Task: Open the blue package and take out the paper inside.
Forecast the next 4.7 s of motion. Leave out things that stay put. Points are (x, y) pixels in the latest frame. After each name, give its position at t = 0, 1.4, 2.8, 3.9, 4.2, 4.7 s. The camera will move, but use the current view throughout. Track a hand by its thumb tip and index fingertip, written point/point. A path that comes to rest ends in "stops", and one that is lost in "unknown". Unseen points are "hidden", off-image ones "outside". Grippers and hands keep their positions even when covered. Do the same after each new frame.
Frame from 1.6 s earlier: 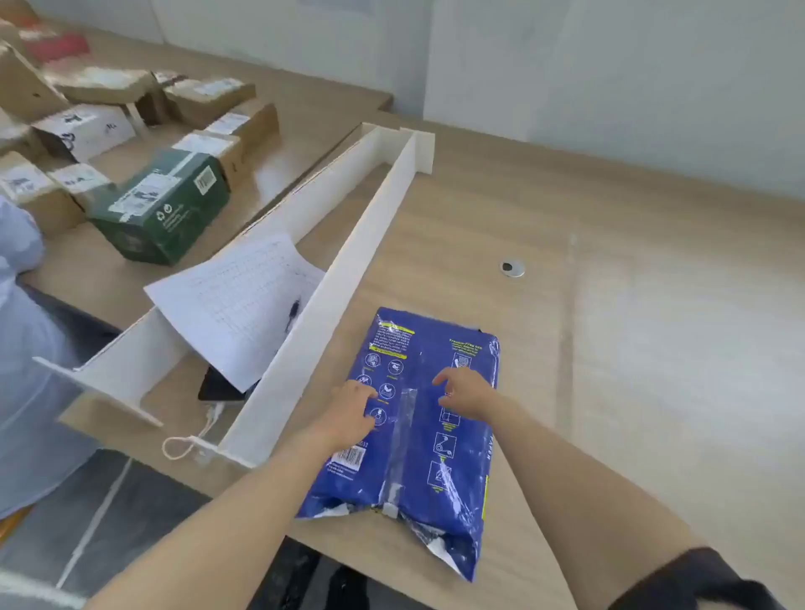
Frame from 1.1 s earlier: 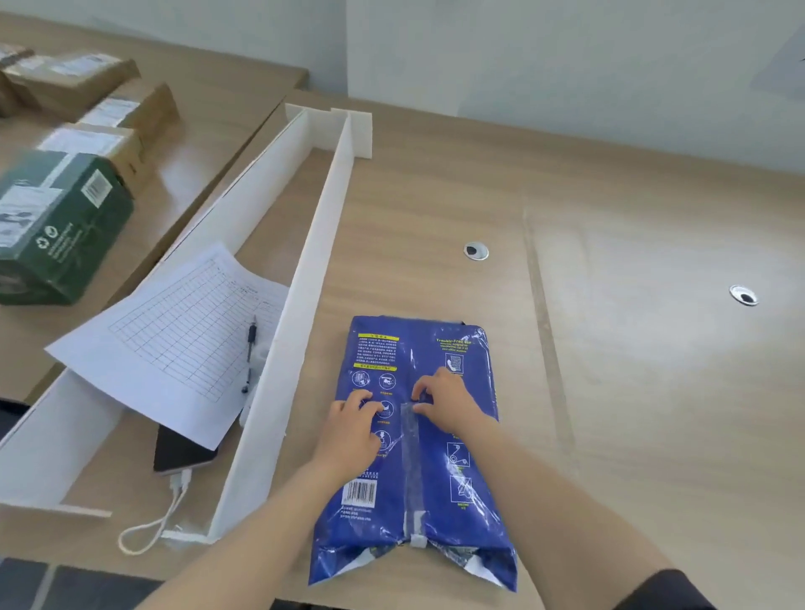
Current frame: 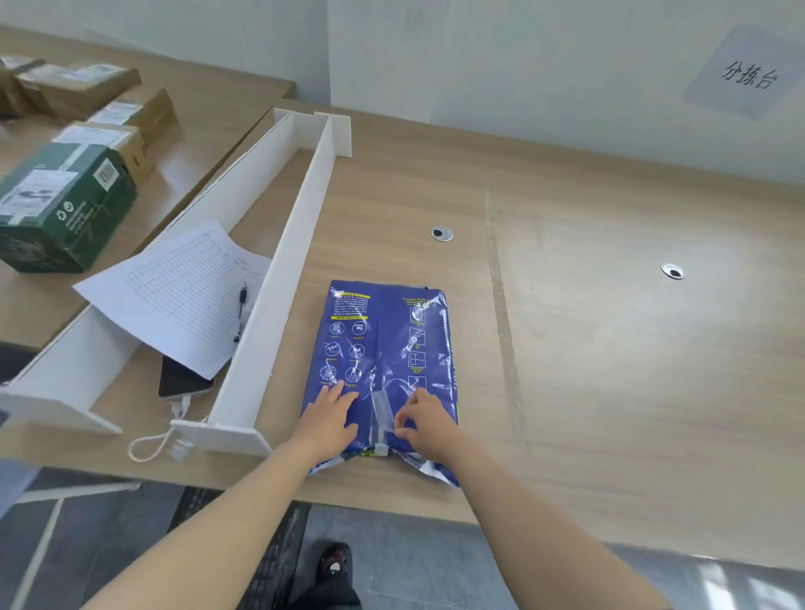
blue paper package: (382, 375) (399, 395) (389, 345) (368, 329) (393, 340) (393, 340)
left hand: (354, 420)/(355, 386) (352, 445)/(354, 399) (288, 415)/(351, 372) (345, 431)/(358, 379) (345, 442)/(363, 392) (341, 429)/(346, 414)
right hand: (397, 427)/(396, 428) (415, 449)/(410, 427) (456, 445)/(437, 417) (397, 445)/(383, 392) (402, 442)/(384, 396) (396, 449)/(384, 401)

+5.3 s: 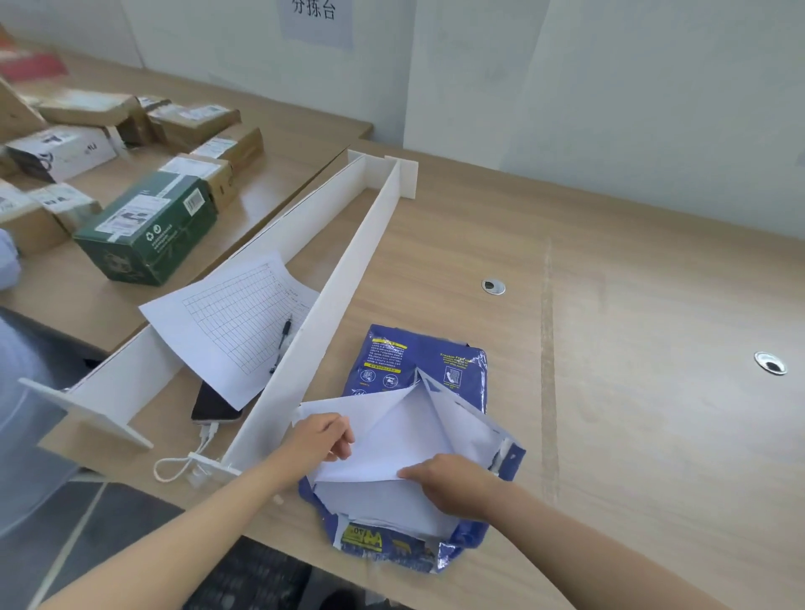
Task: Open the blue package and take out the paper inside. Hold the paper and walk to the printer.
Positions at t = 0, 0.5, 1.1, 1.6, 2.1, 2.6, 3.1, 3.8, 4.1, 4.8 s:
stack of blank white paper: (384, 447) (387, 432) (419, 390) (448, 287) (421, 327) (488, 330) (669, 400) outside outside outside
left hand: (342, 420)/(349, 445) (335, 419)/(334, 426) (354, 313)/(362, 326) (350, 249)/(366, 280) (402, 290)/(420, 266) (468, 276)/(509, 226) (598, 340)/(643, 299) outside outside outside
right hand: (429, 471)/(398, 465) (440, 444)/(404, 438) (476, 337)/(465, 353) (525, 234)/(468, 231) (480, 412)/(467, 380) (561, 337)/(533, 331) (786, 405)/(783, 381) outside outside outside

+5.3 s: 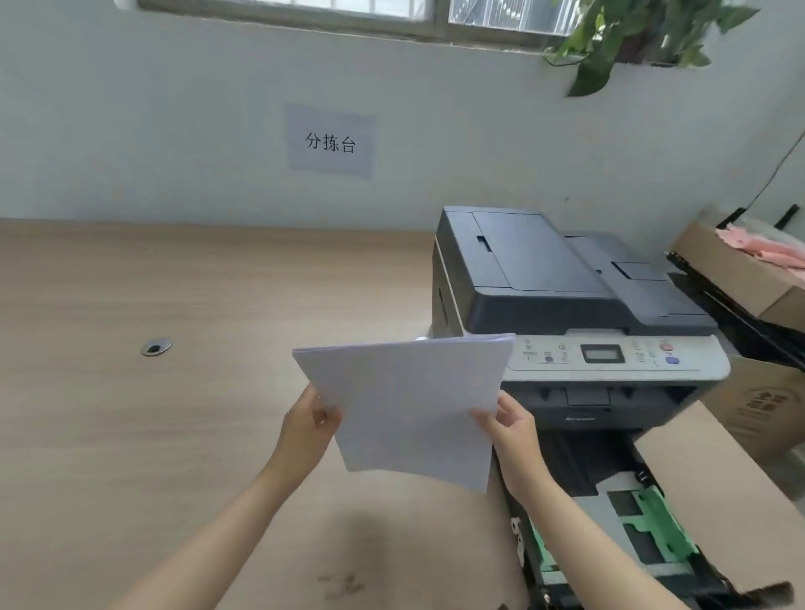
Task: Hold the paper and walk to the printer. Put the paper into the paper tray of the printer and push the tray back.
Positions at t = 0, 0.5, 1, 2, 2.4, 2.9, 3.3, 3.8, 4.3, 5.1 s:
stack of blank white paper: (409, 405) (417, 426) (414, 421) (630, 445) (675, 585) (637, 546) (622, 529) (606, 502) (593, 501) (595, 499)
left hand: (335, 409)/(346, 389) (341, 418)/(356, 394) (333, 441)/(359, 415) (529, 418)/(550, 405) (568, 524)/(584, 516) (554, 519)/(539, 495) (546, 511)/(523, 479) (523, 469)/(518, 456) (515, 481)/(506, 456) (526, 475)/(515, 457)
right hand: (470, 407)/(463, 396) (469, 425)/(458, 410) (467, 438)/(455, 423) (721, 474)/(698, 447) (771, 584)/(735, 547) (698, 533)/(675, 513) (666, 507)/(639, 485) (645, 477)/(622, 456) (632, 484)/(617, 456) (636, 475)/(625, 465)

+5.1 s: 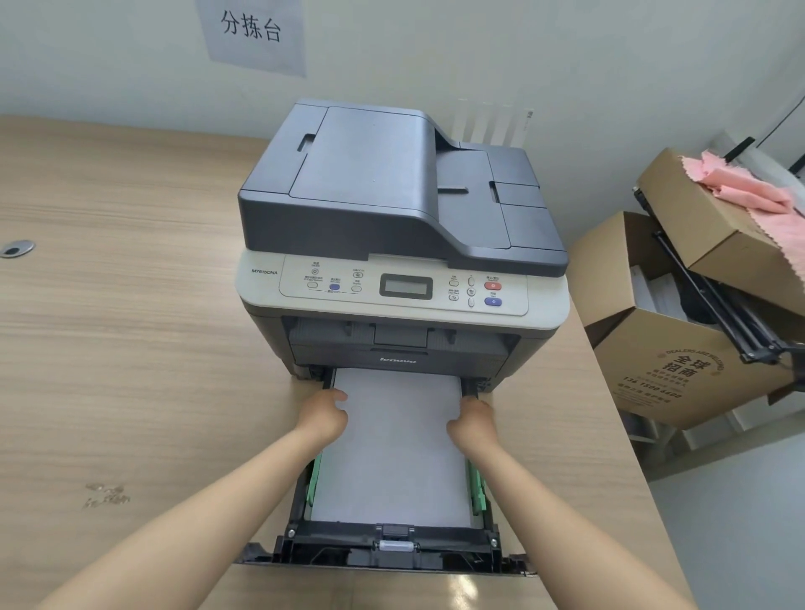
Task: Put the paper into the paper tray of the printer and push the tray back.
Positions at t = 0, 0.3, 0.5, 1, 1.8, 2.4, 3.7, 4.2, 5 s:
black printer paper tray: (395, 531) (395, 531) (395, 531) (395, 531) (395, 534) (396, 532) (401, 391) (401, 391) (396, 381)
left hand: (333, 413)/(340, 394) (324, 438)/(314, 440) (323, 447)/(316, 448) (304, 463)/(316, 460) (309, 531)/(315, 513) (243, 563)/(257, 555) (304, 392)/(276, 327) (300, 398)/(283, 332) (298, 374)/(280, 356)
right hand: (462, 425)/(460, 414) (482, 445)/(486, 440) (483, 457)/(486, 441) (489, 465)/(480, 444) (464, 521)/(460, 518) (518, 574)/(503, 565) (492, 410)/(518, 353) (495, 410)/(515, 353) (494, 390)/(515, 359)

